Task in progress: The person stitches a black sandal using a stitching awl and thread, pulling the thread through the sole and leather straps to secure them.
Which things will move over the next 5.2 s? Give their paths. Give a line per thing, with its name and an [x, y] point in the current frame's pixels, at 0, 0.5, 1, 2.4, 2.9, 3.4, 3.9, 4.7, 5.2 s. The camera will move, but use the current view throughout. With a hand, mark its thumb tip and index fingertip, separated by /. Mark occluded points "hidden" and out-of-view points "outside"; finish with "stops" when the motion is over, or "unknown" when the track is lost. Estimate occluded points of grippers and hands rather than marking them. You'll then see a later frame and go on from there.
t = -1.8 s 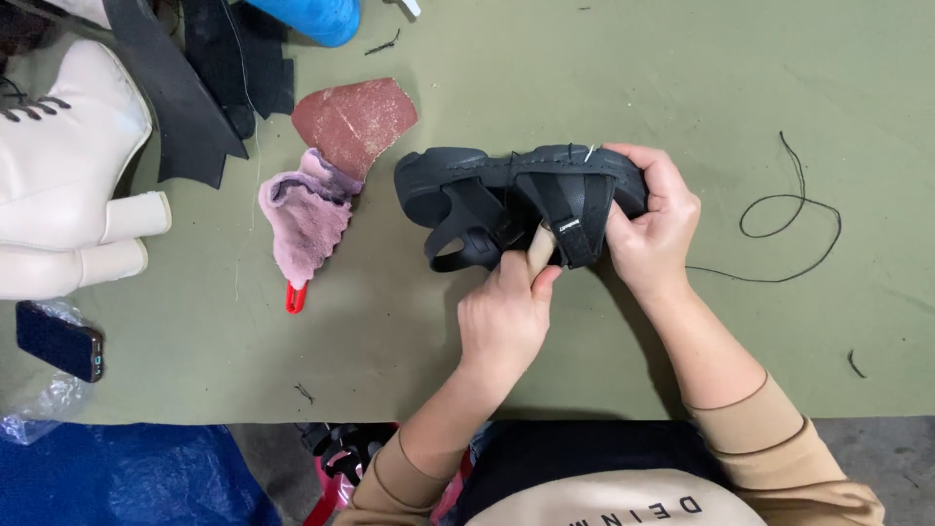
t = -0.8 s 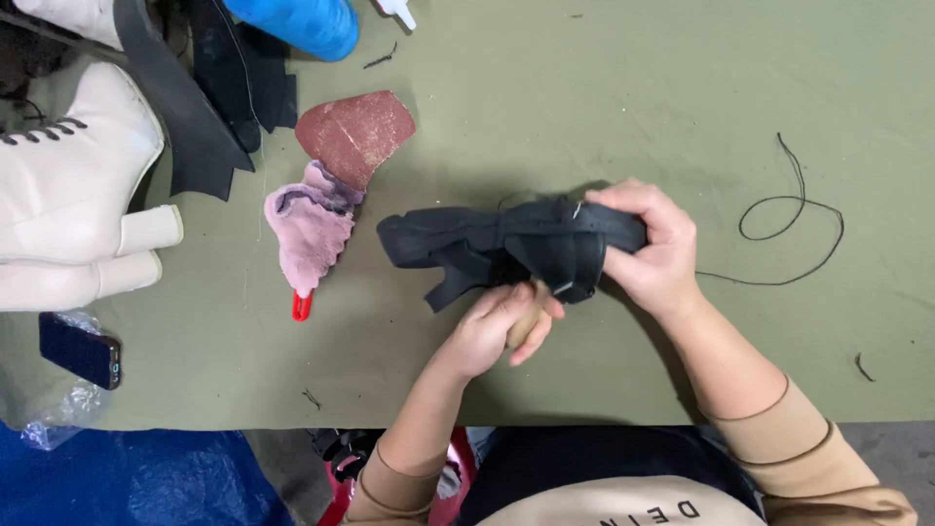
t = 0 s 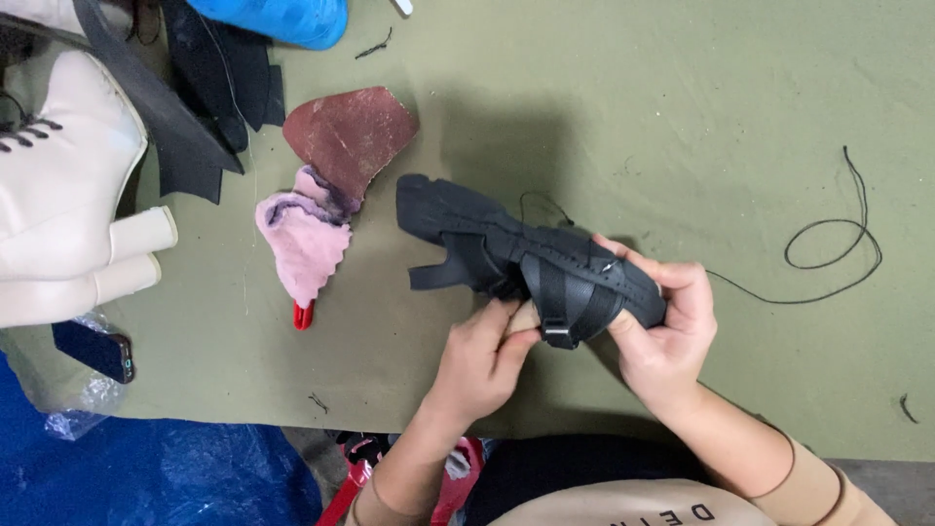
long black thread: [836, 256] [836, 256] [836, 256] [754, 224] [777, 197] [803, 166] [671, 224] stops
left hand: [534, 328]/[526, 315] [522, 323]/[531, 340] [530, 327]/[532, 312] [520, 340]/[523, 327] [518, 344]/[524, 324] [516, 345]/[526, 325] [512, 344]/[521, 326] [513, 342]/[515, 330] [511, 339]/[509, 335]
right hand: [596, 299]/[633, 264] [597, 301]/[628, 261] [603, 311]/[624, 261] [728, 214]/[728, 240] unknown

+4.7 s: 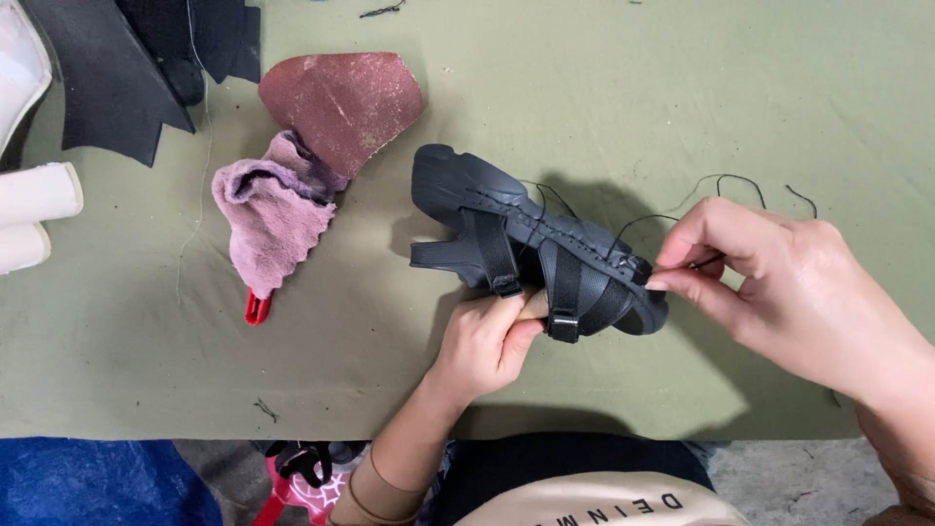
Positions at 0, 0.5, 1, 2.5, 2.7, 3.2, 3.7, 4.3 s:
black strapped sandal: [535, 245] [533, 242] [533, 243] [513, 123] [527, 119] [542, 119] [542, 116] [524, 120]
wooden-handled stitching awl: [533, 305] [533, 302] [536, 304] [558, 164] [566, 161] [586, 175] [594, 169] [577, 170]
long black thread: [672, 216] [676, 214] [678, 200] [770, 242] stops
left hand: [533, 324]/[525, 314] [531, 321]/[519, 319] [533, 323]/[530, 306] [556, 192]/[556, 199] [563, 188]/[564, 186] [599, 191]/[587, 181] [586, 188]/[588, 216] [587, 203]/[554, 214]
right hand: [661, 288]/[673, 270] [666, 280]/[643, 272] [688, 263]/[629, 267] [665, 125]/[632, 71] [669, 125]/[635, 66] [693, 61]/[666, 64] [706, 28]/[673, 63] [693, 24]/[678, 85]

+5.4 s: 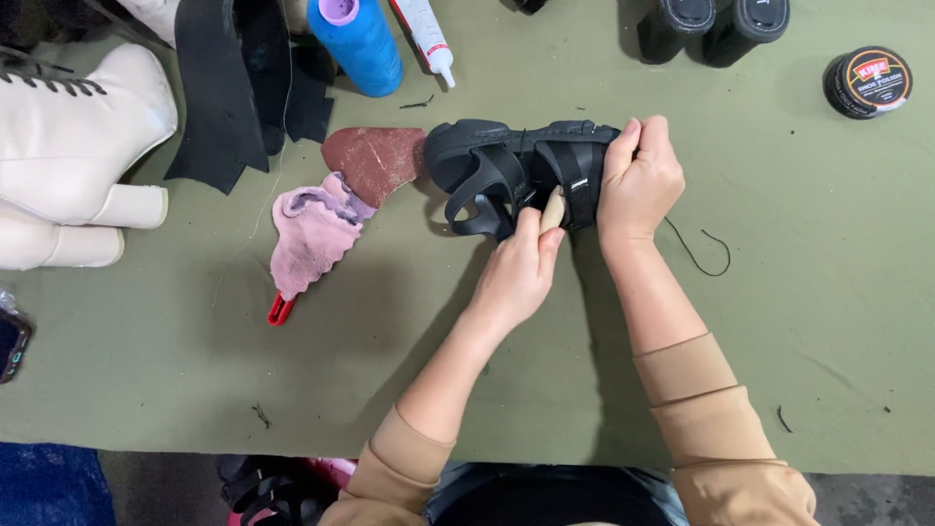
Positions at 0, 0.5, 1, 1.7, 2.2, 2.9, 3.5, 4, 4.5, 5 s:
black strapped sandal: [526, 169] [527, 170] [523, 184] [524, 183] [522, 186] [538, 187] [534, 189] [531, 187] [534, 185] [531, 199]
wooden-handled stitching awl: [552, 212] [559, 203] [563, 218] [560, 216] [558, 217] [565, 215] [570, 218] [567, 215] [568, 215] [567, 233]
left hand: [557, 234]/[542, 234] [575, 212]/[552, 211] [555, 209]/[568, 241] [571, 226]/[554, 237] [566, 228]/[551, 244] [574, 220]/[568, 235] [579, 228]/[565, 249] [579, 229]/[561, 244] [579, 232]/[565, 248] [572, 239]/[561, 254]
right hand: [635, 128]/[629, 146] [643, 122]/[639, 153] [638, 119]/[633, 147] [641, 122]/[635, 148] [636, 123]/[631, 152] [641, 126]/[641, 161] [660, 125]/[639, 163] [653, 124]/[638, 155] stops

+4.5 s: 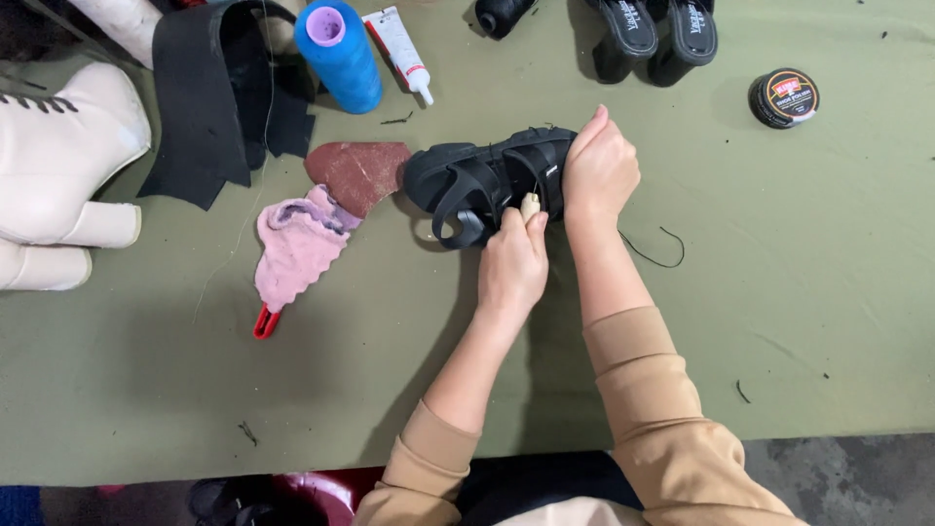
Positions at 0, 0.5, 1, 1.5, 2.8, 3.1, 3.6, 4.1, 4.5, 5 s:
black strapped sandal: [497, 180] [494, 193] [493, 195] [492, 198] [523, 183] [521, 191] [503, 188] [500, 194] stops
wooden-handled stitching awl: [529, 206] [530, 221] [528, 228] [527, 233] [521, 255] [507, 324] [497, 331] [488, 337] stops
long black thread: [665, 262] [665, 262] [665, 262] [665, 262] [665, 262] [665, 262] [665, 262] [665, 262] [544, 169] [548, 170]
left hand: [540, 218]/[528, 236] [534, 223]/[525, 240] [529, 234]/[525, 256] [526, 244]/[522, 262] [516, 265]/[520, 291] [501, 322]/[486, 328] [516, 242]/[519, 240] [512, 236]/[503, 239] [518, 224]/[518, 236] [513, 213]/[509, 208]
right hand: [598, 118]/[588, 150] [596, 121]/[589, 151] [598, 126]/[585, 158] [595, 131]/[583, 155] [608, 151]/[605, 189] [605, 155]/[603, 191] [598, 162]/[599, 198] [586, 171]/[584, 211] [589, 176]/[587, 215] [591, 171]/[592, 213]

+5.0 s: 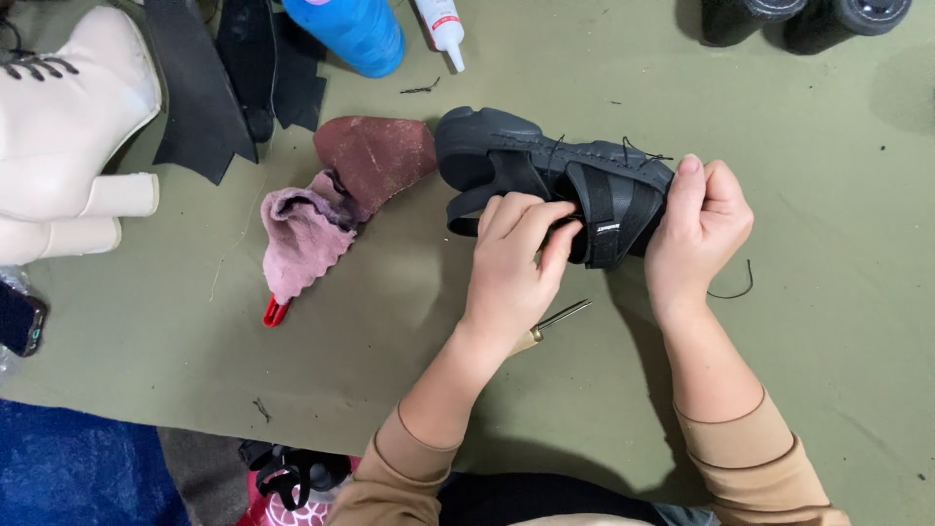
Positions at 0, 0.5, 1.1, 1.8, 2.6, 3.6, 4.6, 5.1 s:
black strapped sandal: [562, 184] [563, 180] [569, 169] [563, 179] [567, 171] [574, 167] [582, 162] [581, 163]
long black thread: [636, 149] [636, 148] [641, 146] [639, 145] [657, 146] [668, 145] [680, 149] [683, 153]
left hand: [575, 220]/[571, 213] [575, 216]/[574, 219] [583, 218]/[584, 220] [579, 221]/[570, 218] [559, 192]/[576, 186] [564, 181]/[566, 171] [566, 170]/[562, 181] [579, 186]/[585, 181]
right hand: [696, 160]/[684, 216] [691, 160]/[680, 217] [696, 159]/[682, 213] [702, 150]/[685, 206] [701, 148]/[685, 203] [704, 150]/[690, 205] stops

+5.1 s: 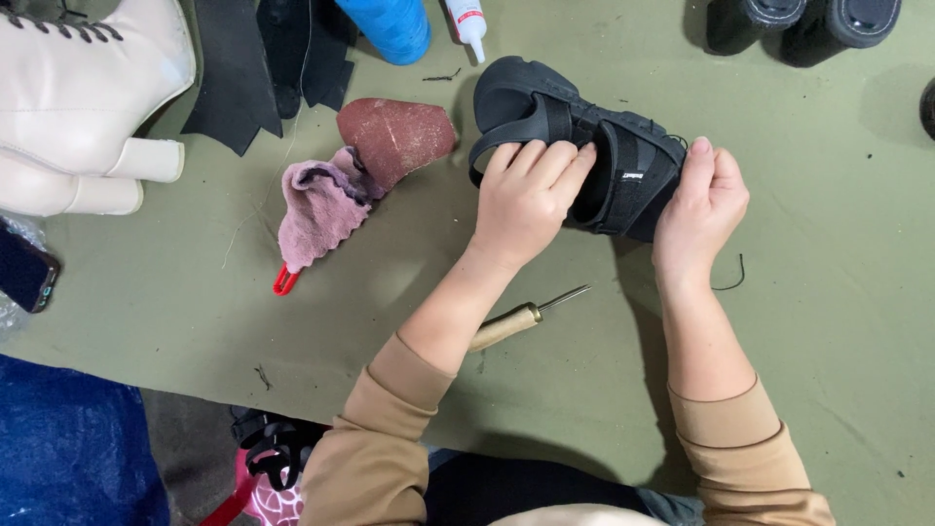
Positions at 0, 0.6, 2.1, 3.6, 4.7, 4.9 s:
black strapped sandal: [584, 149] [587, 149] [555, 175] [569, 177] [508, 221] [486, 227]
long black thread: [678, 140] [739, 273] [618, 244] hidden hidden hidden
left hand: [582, 156]/[587, 154] [505, 209]/[503, 217] [556, 115]/[571, 120] [585, 152]/[593, 121] [500, 239]/[508, 182] [485, 261]/[493, 193]
right hand: [704, 143]/[688, 193] [707, 145]/[686, 189] [617, 250]/[623, 269] unknown

